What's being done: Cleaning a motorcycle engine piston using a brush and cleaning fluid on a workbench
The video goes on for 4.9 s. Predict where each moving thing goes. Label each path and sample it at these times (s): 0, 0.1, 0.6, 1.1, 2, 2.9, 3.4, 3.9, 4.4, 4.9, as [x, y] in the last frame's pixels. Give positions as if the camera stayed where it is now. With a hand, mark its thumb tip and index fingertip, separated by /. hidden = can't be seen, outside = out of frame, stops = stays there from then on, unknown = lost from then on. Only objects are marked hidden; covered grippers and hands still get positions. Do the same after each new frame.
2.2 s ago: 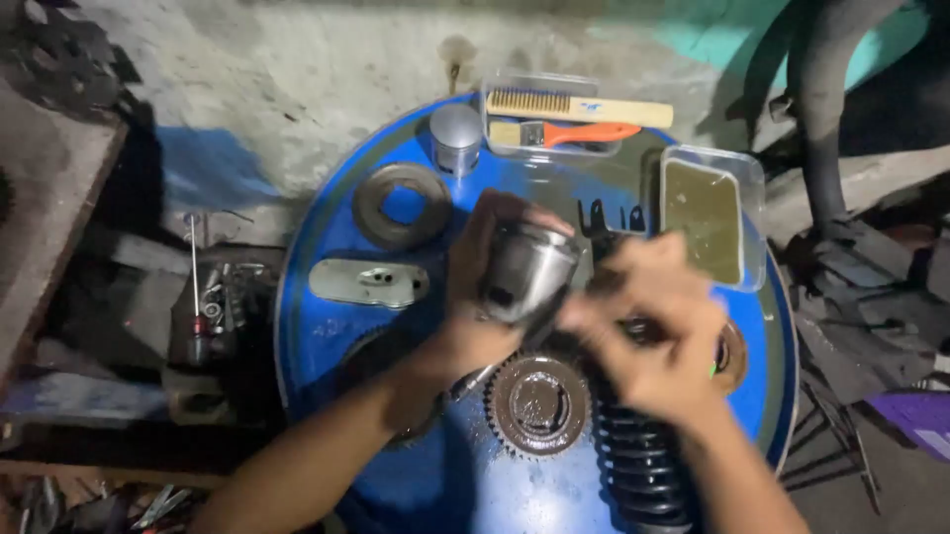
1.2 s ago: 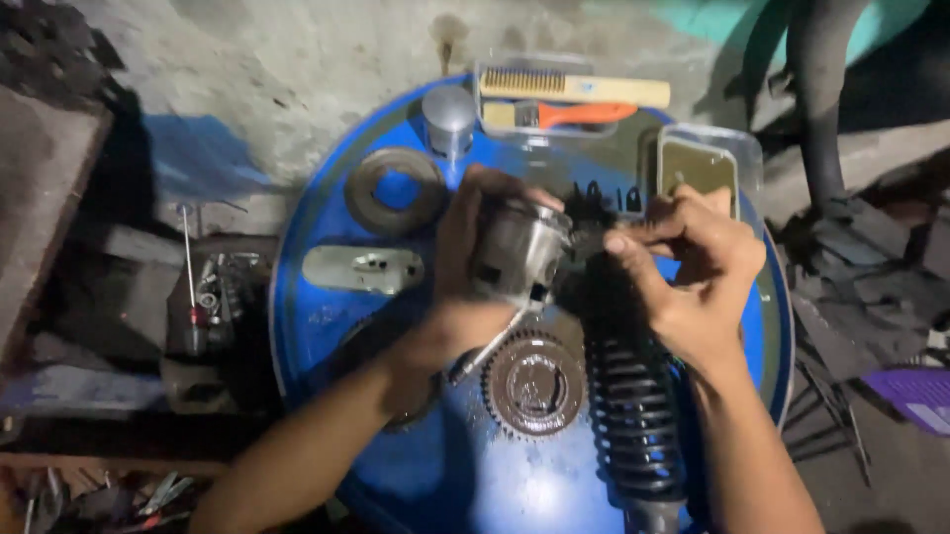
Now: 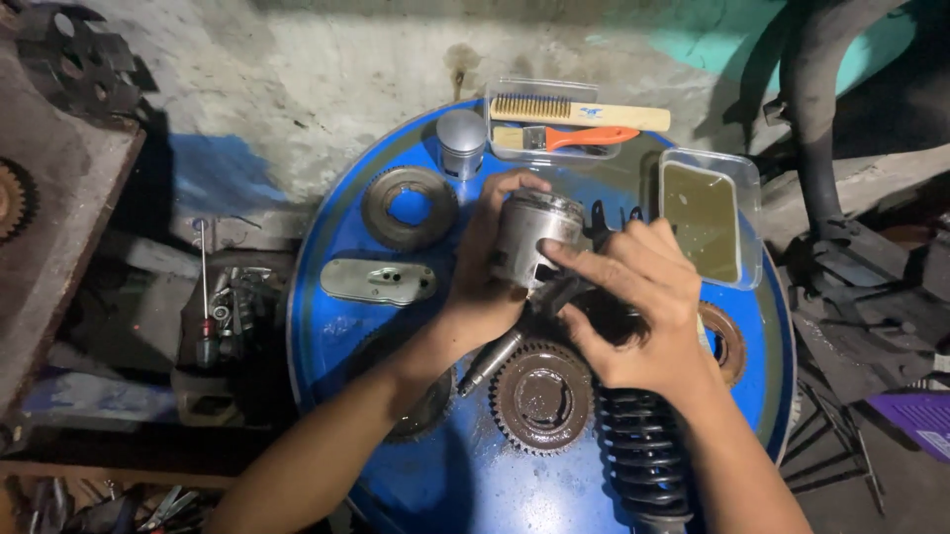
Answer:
metal piston with side ports: [536, 242] [540, 247] [553, 261] [556, 252] [557, 273] [556, 234] [566, 232] [552, 242] [549, 223] [587, 233]
small black wire brush: [561, 294] [566, 298] [612, 285] [604, 274] [625, 285] [623, 277] [625, 279] [664, 287] [604, 283] [662, 298]
left hand: [549, 241]/[538, 194] [552, 240]/[543, 198] [561, 239]/[563, 207] [555, 248]/[569, 190] [554, 260]/[564, 196] [596, 254]/[563, 180] [582, 246]/[564, 158] [556, 226]/[572, 195] [568, 238]/[537, 171] [576, 249]/[577, 163]
right hand: [558, 301]/[553, 249] [562, 304]/[556, 251] [548, 313]/[592, 216] [568, 298]/[572, 220] [580, 310]/[587, 233] [558, 282]/[588, 192] [568, 286]/[601, 191] [598, 245]/[598, 210] [571, 274]/[576, 187] [619, 284]/[638, 166]

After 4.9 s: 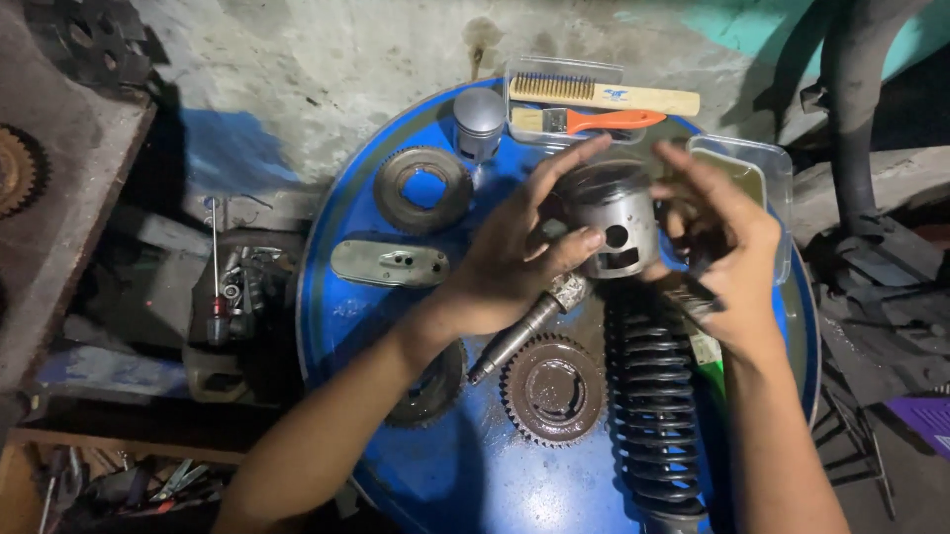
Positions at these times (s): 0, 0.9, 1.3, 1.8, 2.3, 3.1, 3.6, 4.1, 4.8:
metal piston with side ports: [612, 220] [619, 219] [618, 214] [624, 217] [621, 221] [633, 222] [618, 226] [624, 229] [637, 238]
small black wire brush: [689, 291] [720, 281] [684, 290] [688, 295] [680, 295] [678, 289] [654, 304] [665, 291] [728, 277]
left hand: [600, 236]/[605, 144] [602, 270]/[593, 172] [598, 258]/[595, 170] [601, 260]/[604, 169] [597, 257]/[596, 171] [599, 265]/[609, 171] [593, 258]/[598, 176] [602, 261]/[610, 181] [614, 283]/[623, 187]
right hand: [644, 275]/[669, 150] [627, 274]/[657, 186] [642, 268]/[667, 199] [614, 266]/[663, 178] [632, 274]/[674, 185] [624, 263]/[652, 189] [625, 271]/[649, 195] [605, 278]/[635, 187] [636, 277]/[626, 196]

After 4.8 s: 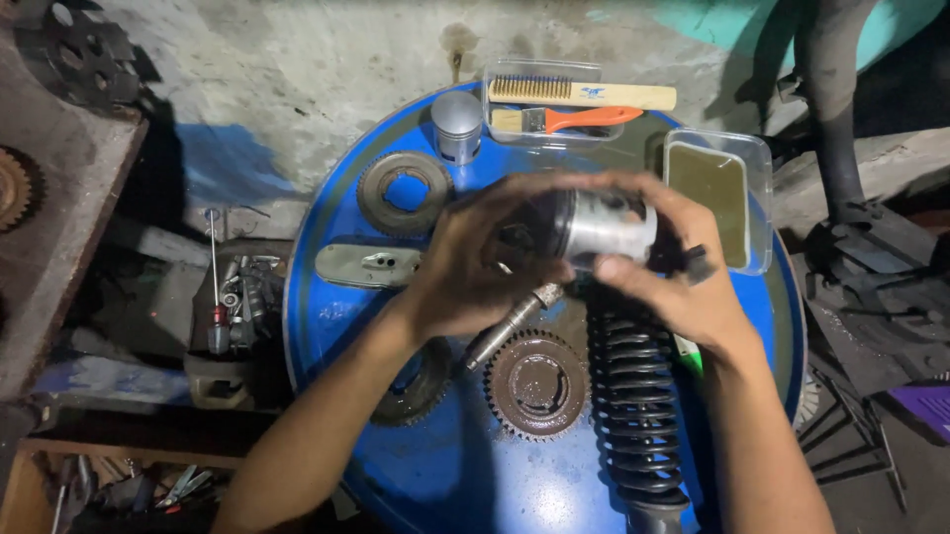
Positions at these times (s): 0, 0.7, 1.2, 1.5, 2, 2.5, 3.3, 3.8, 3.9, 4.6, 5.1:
metal piston with side ports: [597, 230] [601, 215] [595, 219] [591, 225] [588, 228] [580, 247] [589, 257] [586, 245] [586, 243] [605, 218] [578, 225]
small black wire brush: [689, 266] [711, 232] [704, 222] [703, 225] [701, 221] [678, 227] [680, 225] [684, 232] [677, 234] [704, 279] [660, 302]
left hand: [570, 274]/[577, 181] [577, 260]/[568, 165] [579, 260]/[574, 188] [571, 273]/[571, 197] [577, 287]/[570, 202] [562, 288]/[562, 254] [589, 306]/[569, 266] [568, 274]/[572, 260] [572, 275]/[574, 262] [577, 270]/[560, 169] [548, 227]/[550, 172]
right hand: [598, 268]/[591, 190] [617, 213]/[599, 225] [627, 206]/[593, 218] [617, 210]/[599, 232] [610, 209]/[602, 217] [595, 220]/[591, 261] [598, 222]/[600, 258] [603, 215]/[612, 220] [595, 217]/[613, 255] [619, 253]/[619, 181] [567, 275]/[595, 199]

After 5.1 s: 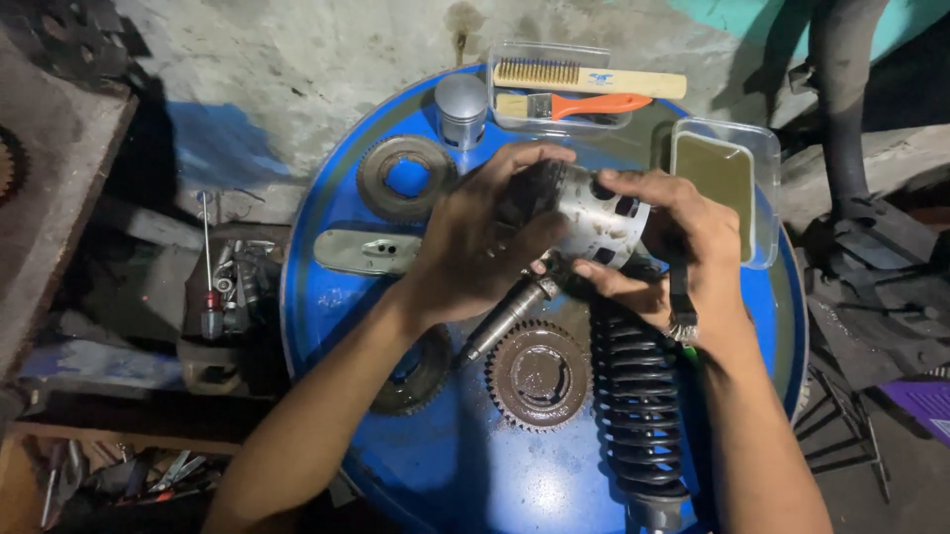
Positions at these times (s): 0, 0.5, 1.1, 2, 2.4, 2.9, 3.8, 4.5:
metal piston with side ports: [591, 215] [567, 216] [582, 197] [586, 170] [543, 194] [518, 159] [540, 203] [511, 188]
small black wire brush: [680, 297] [674, 298] [635, 289] [685, 252] [632, 205] [610, 282] [548, 318] [548, 318]
green-handled paintbrush: [689, 352] [689, 352] [689, 352] [689, 352] [689, 352] [689, 352] [784, 327] [756, 312]
left hand: [561, 217]/[564, 160] [587, 252]/[575, 178] [573, 212]/[566, 133] [573, 206]/[549, 121] [563, 215]/[542, 142] [541, 203]/[525, 121] [561, 269]/[545, 148] [563, 240]/[518, 135]
right hand: [577, 267]/[608, 189] [581, 267]/[602, 187] [569, 248]/[620, 176] [592, 222]/[611, 191] [655, 237]/[652, 165] [648, 293]/[604, 269] [789, 349]/[781, 290] [735, 327]/[750, 288]

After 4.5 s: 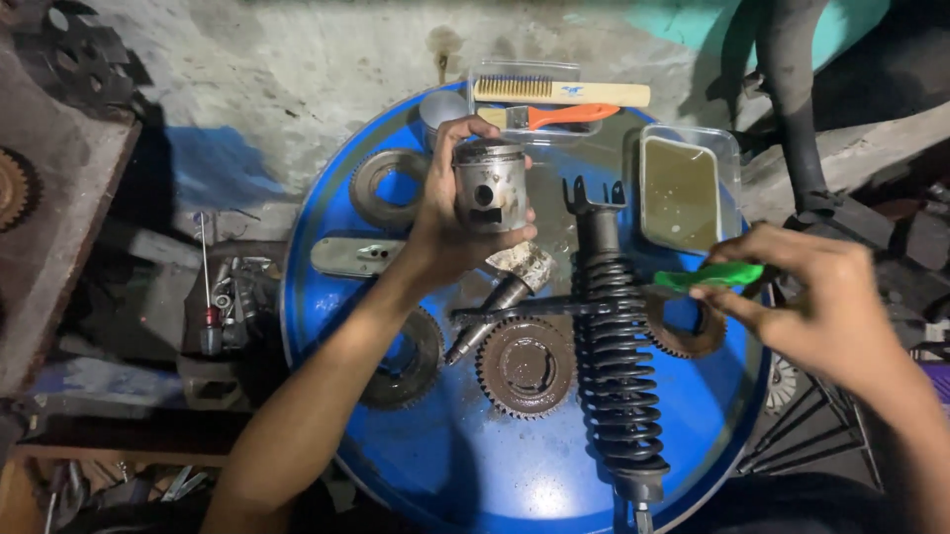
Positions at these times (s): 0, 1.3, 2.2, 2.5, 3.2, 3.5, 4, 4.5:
metal piston with side ports: [490, 187] [477, 185] [486, 188] [491, 175] [490, 183] [491, 177] [500, 182] [488, 246]
green-handled paintbrush: [701, 279] [616, 133] [565, 200] [564, 248] [612, 180] [719, 152] [882, 230] [820, 258]
left hand: [539, 232]/[493, 139] [459, 155]/[480, 136] [473, 166]/[491, 135] [469, 151]/[486, 138] [482, 159]/[487, 133] [514, 186]/[494, 133] [539, 203]/[513, 138] [525, 298]/[494, 206]
right hand: [700, 306]/[711, 270] [652, 157]/[638, 141] [613, 239]/[591, 234] [610, 295]/[581, 254] [614, 200]/[609, 183] [689, 152]/[683, 149] [879, 213]/[941, 268] [811, 249]/[823, 265]

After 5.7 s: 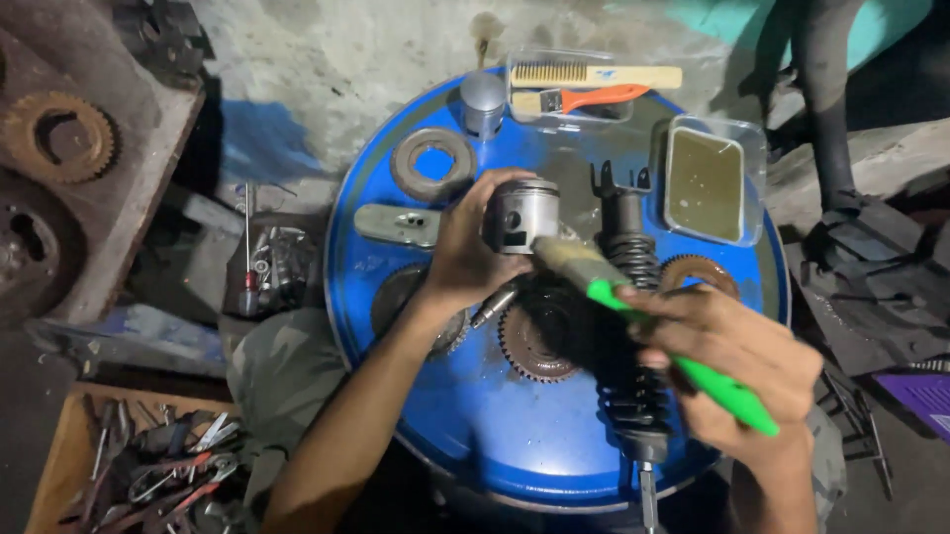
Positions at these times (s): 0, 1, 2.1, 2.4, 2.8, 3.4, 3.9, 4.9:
metal piston with side ports: [524, 217] [528, 232] [531, 244] [523, 244] [523, 238] [527, 232] [546, 246] [546, 237]
green-handled paintbrush: [650, 326] [820, 242] [615, 341] [627, 304] [797, 303] [828, 276] [818, 264] [703, 288]
left hand: [538, 260]/[533, 183] [566, 284]/[528, 199] [546, 252]/[542, 205] [563, 273]/[540, 197] [565, 286]/[521, 194] [533, 246]/[527, 196] [536, 247]/[551, 207] [521, 203]/[570, 227]
right hand: [680, 388]/[642, 353] [829, 243]/[829, 239] [622, 362]/[603, 356] [654, 407]/[618, 338] [837, 305]/[835, 309] [836, 273]/[846, 282] [865, 258]/[843, 254] [685, 269]/[691, 268]

